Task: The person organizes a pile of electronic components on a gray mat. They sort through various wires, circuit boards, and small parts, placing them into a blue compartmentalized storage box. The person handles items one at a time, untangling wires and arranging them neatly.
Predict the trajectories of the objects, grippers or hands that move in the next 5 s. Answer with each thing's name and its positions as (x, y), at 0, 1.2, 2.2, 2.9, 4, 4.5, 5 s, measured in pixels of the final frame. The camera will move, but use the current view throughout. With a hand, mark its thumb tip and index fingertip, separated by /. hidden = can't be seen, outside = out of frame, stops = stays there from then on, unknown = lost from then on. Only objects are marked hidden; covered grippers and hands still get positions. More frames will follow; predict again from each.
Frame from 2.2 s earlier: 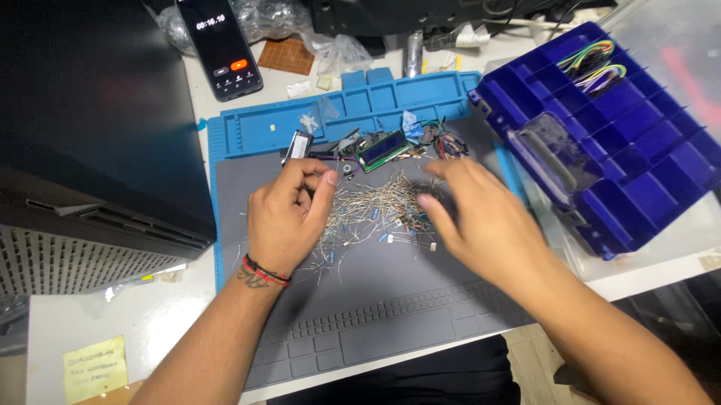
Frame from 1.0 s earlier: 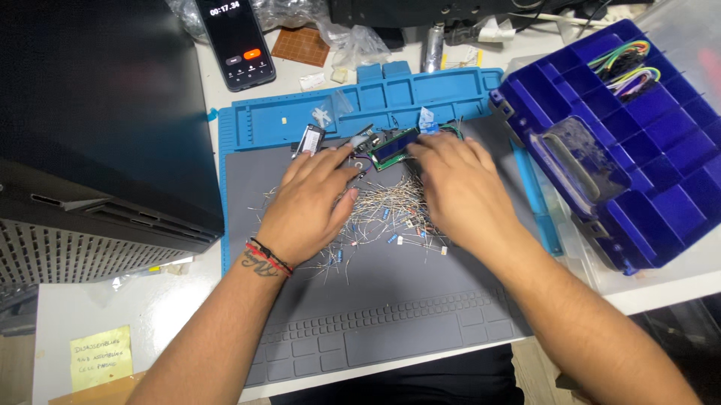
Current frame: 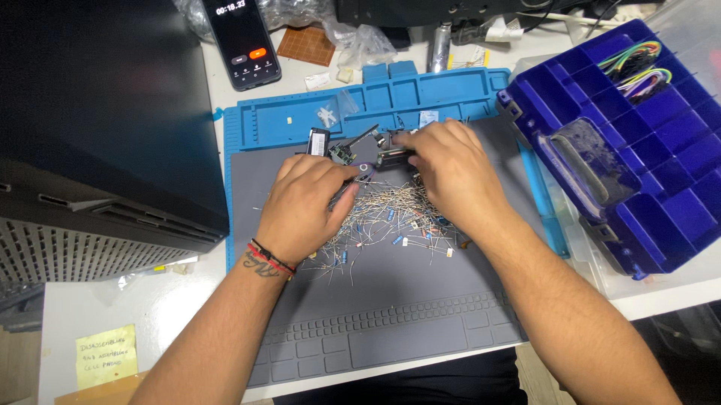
green LCD display module: (393, 156) (609, 54) (614, 42) stops
small green sensor board with white dome: (341, 153) (341, 153) (341, 153) hidden (330, 169) (326, 172) (325, 181)
small blue rectangular packet: (428, 119) (428, 119) (428, 119) (427, 126) (452, 138) (432, 159) hidden
left hand: (355, 188)/(357, 176) (355, 186)/(357, 177) (347, 183)/(350, 173) (352, 188)/(351, 160) (328, 170)/(339, 154) (323, 174)/(331, 164) (331, 180)/(325, 146)
right hand: (411, 163)/(404, 145) (635, 43)/(618, 35) (432, 184)/(419, 165) (447, 167)/(436, 139) (451, 153)/(447, 134) (435, 169)/(430, 146) (414, 160)/(408, 125)

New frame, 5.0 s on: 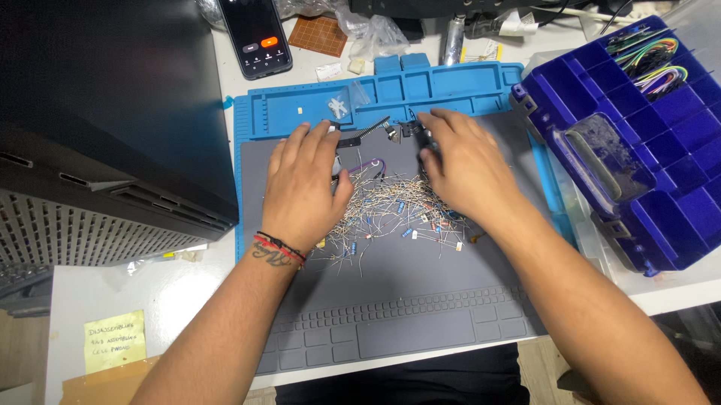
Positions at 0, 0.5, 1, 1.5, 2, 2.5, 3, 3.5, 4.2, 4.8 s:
small green sensor board with white dome: (337, 173) (335, 182) hidden hidden hidden (337, 168) (337, 168) (339, 167) (372, 185) (560, 64)
small blue rectangular packet: hidden hidden hidden (440, 158) (409, 185) stops
black module with white label: (332, 129) (330, 136) (345, 144) (362, 142) (372, 141) stops
flat black strip: (349, 143) (349, 143) (349, 141) (348, 139) (347, 138) (334, 144) stops
pile of resistors and small components: (388, 207) (388, 207) (388, 207) (388, 207) (388, 207) (386, 212) (409, 209) (420, 209) stops
left hand: (342, 172)/(336, 138) (352, 177)/(340, 181) (348, 171)/(344, 149) (350, 170)/(356, 155) (345, 169)/(349, 150) (349, 262)/(322, 191) (377, 239)/(351, 182) (328, 181)/(327, 158) (369, 199)/(361, 184) (377, 209)/(375, 190)
right hand: (425, 155)/(420, 119) (406, 174)/(408, 156) (441, 139)/(430, 122) (458, 150)/(465, 129) (421, 162)/(411, 135) (442, 192)/(456, 159) (450, 164)/(452, 161) (437, 170)/(437, 156) (394, 194)/(396, 160) (538, 90)/(561, 55)

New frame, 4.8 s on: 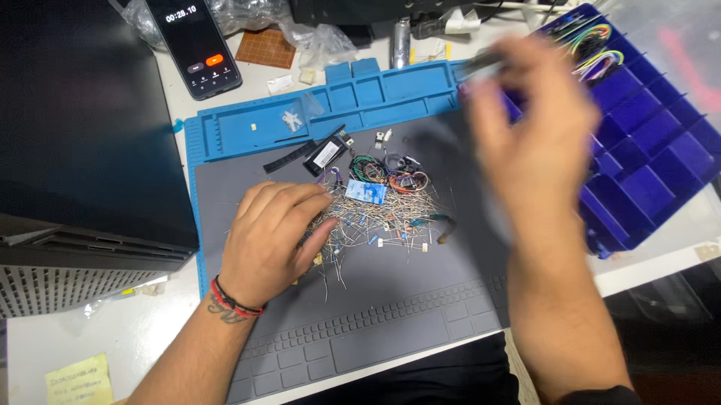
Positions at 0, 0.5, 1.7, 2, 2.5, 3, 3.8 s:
small green sensor board with white dome: (482, 65) (540, 51) (522, 56) stops
left hand: (335, 220)/(330, 202) (331, 220)/(330, 201) (329, 218)/(327, 200) (328, 218)/(326, 202) (326, 217)/(325, 199) (324, 215)/(322, 198) (319, 210)/(319, 189)
right hand: (473, 89)/(489, 54) (540, 53)/(545, 27) (548, 75)/(524, 49) (561, 77)/(533, 36) (553, 84)/(521, 48) (563, 83)/(541, 14) (410, 190)/(407, 174)

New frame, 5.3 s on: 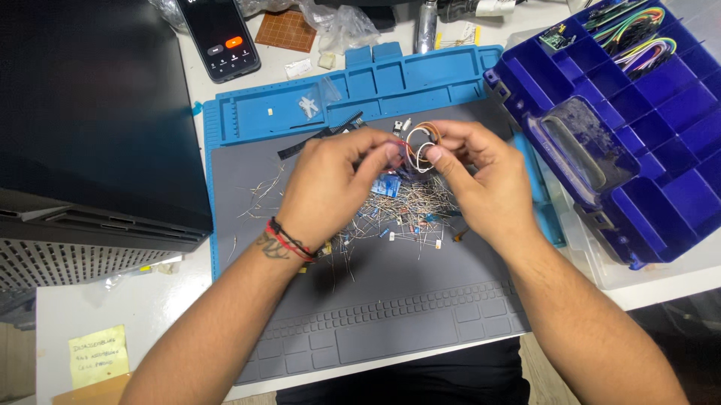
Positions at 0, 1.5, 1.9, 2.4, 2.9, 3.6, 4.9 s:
white and orange wire coil: (421, 147) (406, 159) (415, 166) (416, 159) (409, 156) (419, 168) (454, 105)
left hand: (392, 150)/(402, 148) (388, 169)/(398, 156) (404, 170)/(412, 163) (403, 158)/(408, 155) (408, 165)/(400, 144) (403, 168)/(407, 164) (425, 123)/(428, 122)
right hand: (427, 148)/(428, 123) (419, 161)/(425, 145) (421, 156)/(428, 148) (399, 174)/(414, 126) (409, 165)/(407, 146) (409, 177)/(421, 159) (402, 181)/(424, 165)

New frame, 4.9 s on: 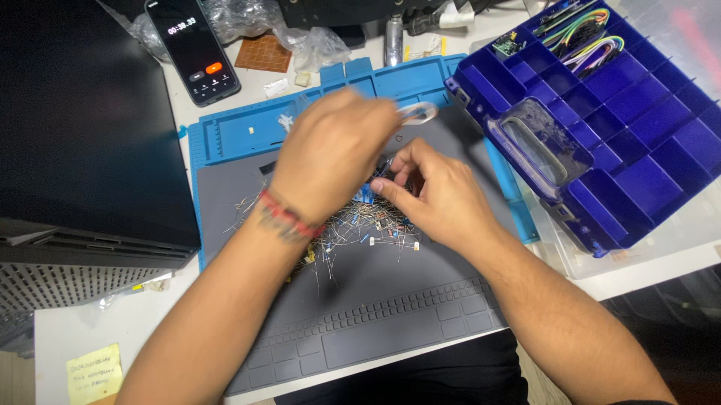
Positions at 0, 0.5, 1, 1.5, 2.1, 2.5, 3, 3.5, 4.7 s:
white and orange wire coil: (417, 114) (542, 56) (549, 58) (528, 71) stops
green and blue wire coil: hidden (357, 163) (357, 163) hidden hidden hidden hidden (367, 172) (378, 160)
left hand: (392, 131)/(394, 130) (485, 67)/(507, 67) (504, 63)/(520, 66) (484, 64)/(531, 51) (490, 75)/(559, 37) (492, 66)/(559, 15) (472, 82)/(525, 7) (347, 167)/(366, 158) (363, 168)/(367, 158)
right hand: (378, 187)/(398, 171) (404, 198)/(395, 180) (408, 204)/(423, 201) (395, 201)/(400, 190) (397, 204)/(415, 207) (387, 194)/(408, 202) (427, 163)/(431, 157) (387, 181)/(382, 172) (385, 164)/(389, 159)

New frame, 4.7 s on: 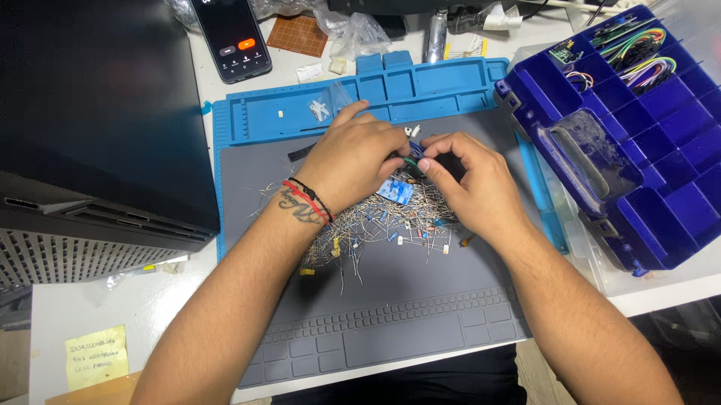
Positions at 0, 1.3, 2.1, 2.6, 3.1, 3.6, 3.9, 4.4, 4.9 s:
green and blue wire coil: (413, 158) (455, 120) (437, 134) (416, 112) (403, 98) (417, 112) (431, 137) (435, 165) (434, 173)
thin black wire: hidden (415, 152) (432, 160) (426, 149) (430, 133) (433, 139) (429, 159) hidden hidden
left hand: (396, 164)/(402, 154) (402, 127)/(407, 121) (430, 136)/(425, 120) (412, 119)/(404, 92) (405, 99)/(390, 78) (415, 118)/(409, 93) (429, 150)/(428, 116) (434, 158)/(437, 137) (437, 155)/(439, 137)
right hand: (422, 162)/(426, 157) (459, 129)/(464, 116) (451, 135)/(446, 122) (426, 155)/(433, 133) (438, 146)/(448, 135) (449, 141)/(461, 122) (444, 142)/(461, 127) (435, 147)/(439, 135) (436, 147)/(435, 136)

